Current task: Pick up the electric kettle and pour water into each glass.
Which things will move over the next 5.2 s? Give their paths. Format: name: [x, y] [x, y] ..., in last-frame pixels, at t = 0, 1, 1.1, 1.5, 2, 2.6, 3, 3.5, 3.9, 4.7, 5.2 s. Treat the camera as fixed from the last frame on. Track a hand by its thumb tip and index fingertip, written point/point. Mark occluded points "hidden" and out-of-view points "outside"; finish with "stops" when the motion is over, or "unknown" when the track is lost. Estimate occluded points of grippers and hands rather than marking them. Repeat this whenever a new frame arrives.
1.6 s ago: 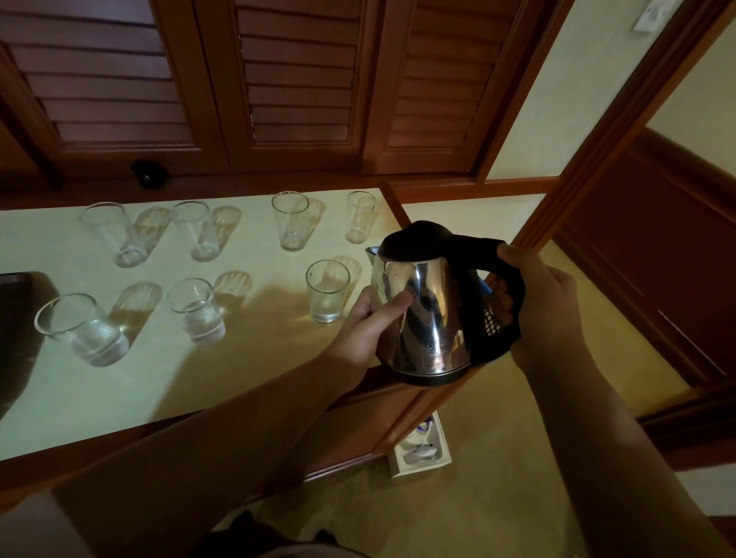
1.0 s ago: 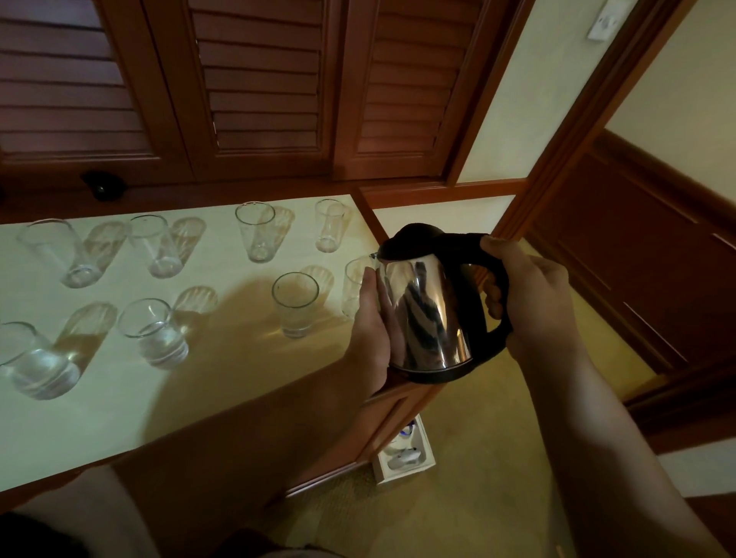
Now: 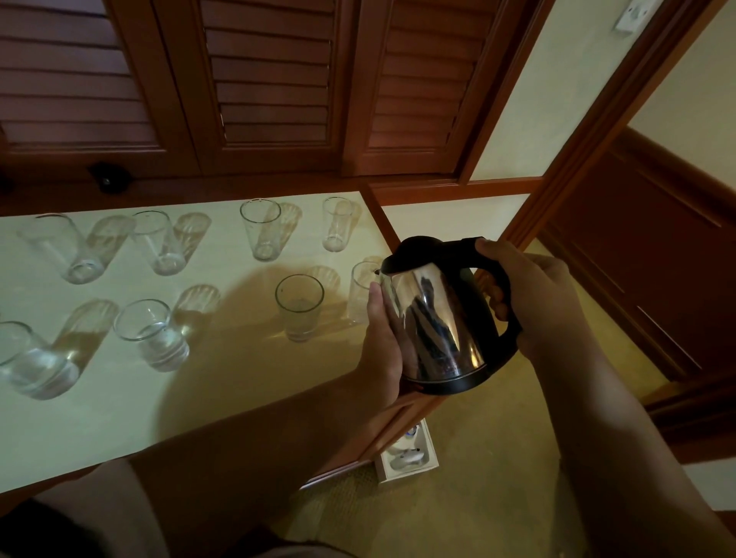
steel electric kettle with black handle: [437, 315] [445, 322] [445, 322] [447, 325] [449, 316] [479, 224] [456, 179] [428, 177] [420, 186] stops
left hand: [375, 290]/[415, 287] [381, 291]/[426, 287] [380, 293]/[425, 289] [382, 295]/[423, 296] [385, 281]/[426, 287] [418, 179]/[457, 187] [404, 161]/[439, 168] [380, 186]/[404, 189] [367, 166]/[410, 174] [359, 170]/[397, 178] [362, 177]/[405, 181]
right hand: [481, 242]/[476, 277] [488, 243]/[486, 281] [489, 244]/[484, 284] [488, 245]/[485, 283] [510, 248]/[492, 276] [580, 139]/[545, 180] [524, 115]/[523, 144] [457, 126]/[469, 139] [433, 133]/[451, 151] [417, 133]/[426, 158] [417, 130]/[437, 149]

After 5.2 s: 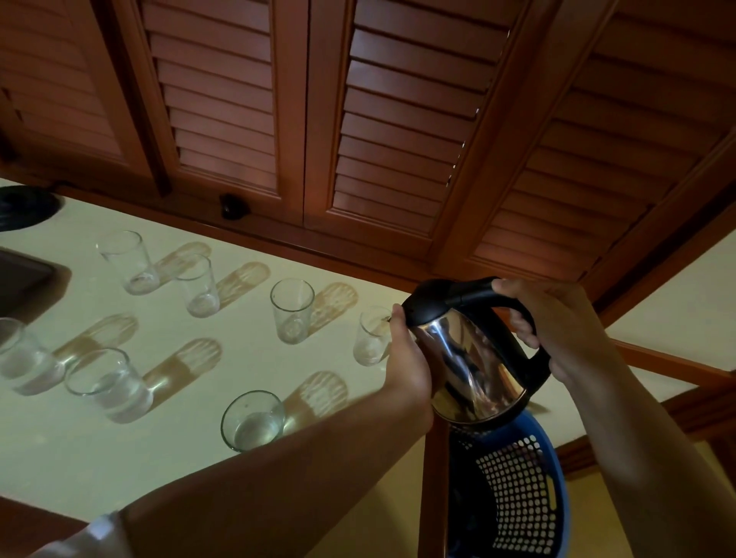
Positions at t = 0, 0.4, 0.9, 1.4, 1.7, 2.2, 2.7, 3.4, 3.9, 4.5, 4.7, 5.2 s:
steel electric kettle with black handle: [466, 356] [469, 357] [472, 357] [473, 361] [474, 367] [458, 343] [362, 322] [318, 322] [322, 325] [333, 333] stops
left hand: [404, 308]/[457, 335] [407, 310]/[461, 334] [406, 309]/[464, 335] [410, 310]/[465, 340] [416, 306]/[464, 340] [404, 278]/[442, 316] [308, 253]/[359, 300] [280, 252]/[332, 304] [287, 255]/[335, 304] [291, 256]/[345, 304] stops
right hand: [495, 282]/[510, 320] [498, 282]/[513, 319] [495, 278]/[518, 318] [496, 281]/[515, 321] [511, 291]/[518, 328] [530, 271]/[529, 306] [430, 237]/[428, 277] [363, 230]/[355, 261] [360, 226]/[345, 260] [367, 230]/[365, 262] [368, 229]/[368, 263] [364, 228]/[355, 266]

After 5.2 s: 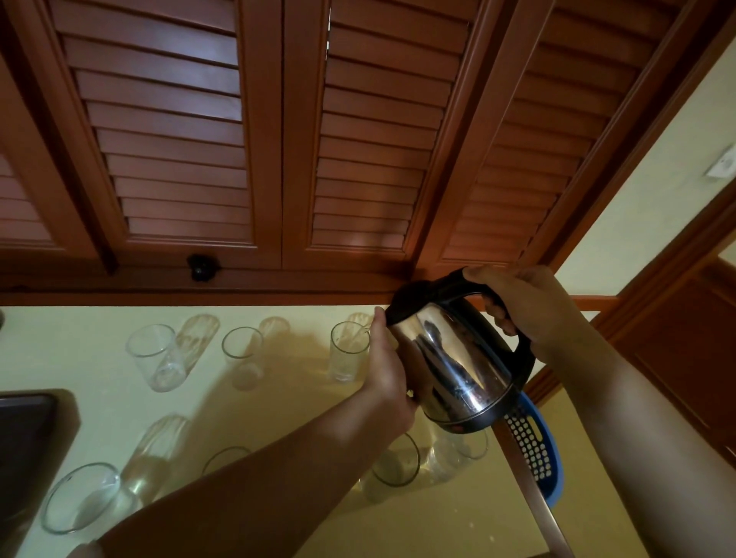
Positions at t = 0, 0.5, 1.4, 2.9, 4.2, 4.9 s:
steel electric kettle with black handle: [453, 357] [456, 357] [413, 345] [319, 345] [321, 354] [320, 357]
left hand: [384, 304]/[426, 329] [386, 305]/[429, 331] [356, 287]/[402, 317] [239, 312]/[296, 330] [235, 309]/[307, 331] [236, 313]/[310, 336]
right hand: [466, 268]/[473, 299] [470, 268]/[475, 294] [464, 274]/[462, 302] [314, 245]/[333, 281] [305, 244]/[326, 285] [300, 247]/[315, 285]

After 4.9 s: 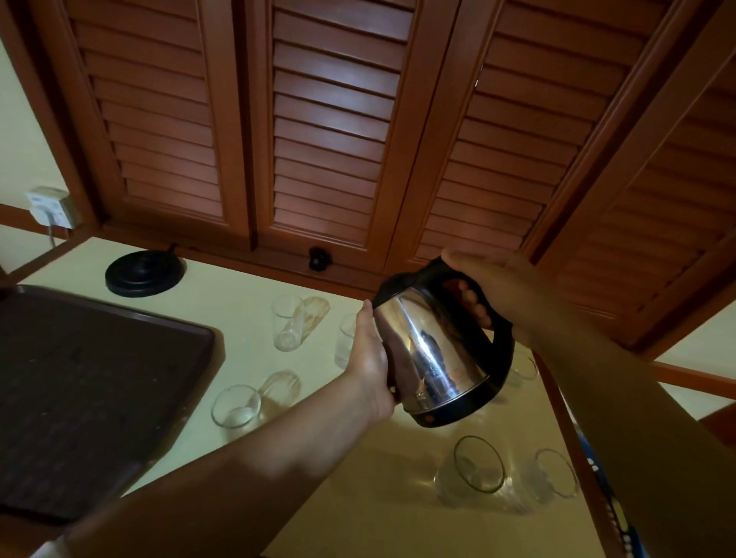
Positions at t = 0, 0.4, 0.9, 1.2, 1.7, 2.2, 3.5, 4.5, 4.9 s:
steel electric kettle with black handle: [436, 349] [431, 358] [418, 335] [366, 317] [334, 310] [340, 313] [337, 307] [341, 311] [326, 295]
left hand: [373, 295]/[423, 331] [374, 301]/[419, 335] [364, 273]/[403, 306] [311, 263]/[356, 289] [284, 265]/[326, 286] [286, 275]/[323, 295] [293, 285]/[322, 306] [294, 273]/[331, 298] [292, 265]/[311, 291]
right hand: [442, 250]/[448, 284] [464, 274]/[472, 318] [464, 258]/[466, 293] [403, 234]/[404, 266] [354, 225]/[360, 258] [342, 225]/[364, 264] [331, 215]/[346, 244] [343, 219]/[357, 253] [393, 223]/[390, 257]

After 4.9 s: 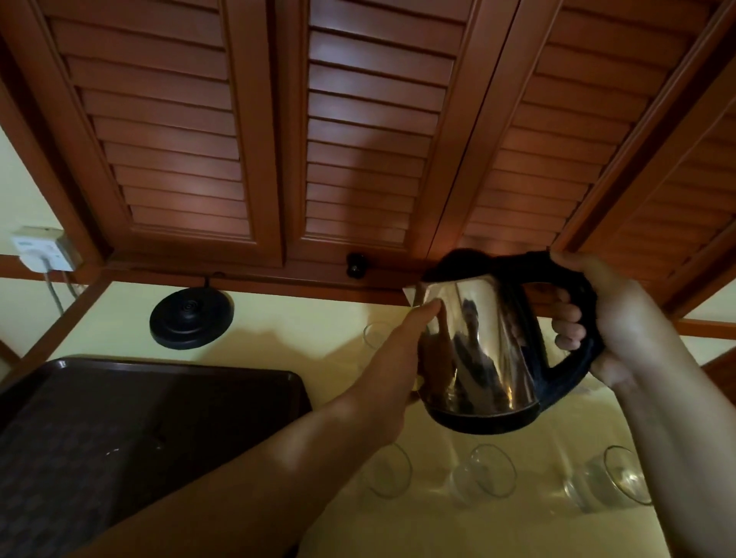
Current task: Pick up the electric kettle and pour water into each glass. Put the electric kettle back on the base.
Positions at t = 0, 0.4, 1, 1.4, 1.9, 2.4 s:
steel electric kettle with black handle: [484, 341] [330, 269] [182, 251] [179, 266] [178, 273] [170, 275]
left hand: [435, 311]/[456, 335] [343, 292]/[315, 240] [199, 270]/[161, 228] [195, 283]/[153, 242] [193, 293]/[150, 250] [185, 302]/[146, 254]
right hand: [554, 253]/[565, 294] [398, 205]/[415, 246] [263, 217]/[251, 243] [251, 239]/[244, 252] [255, 246]/[241, 249] [241, 246]/[231, 254]

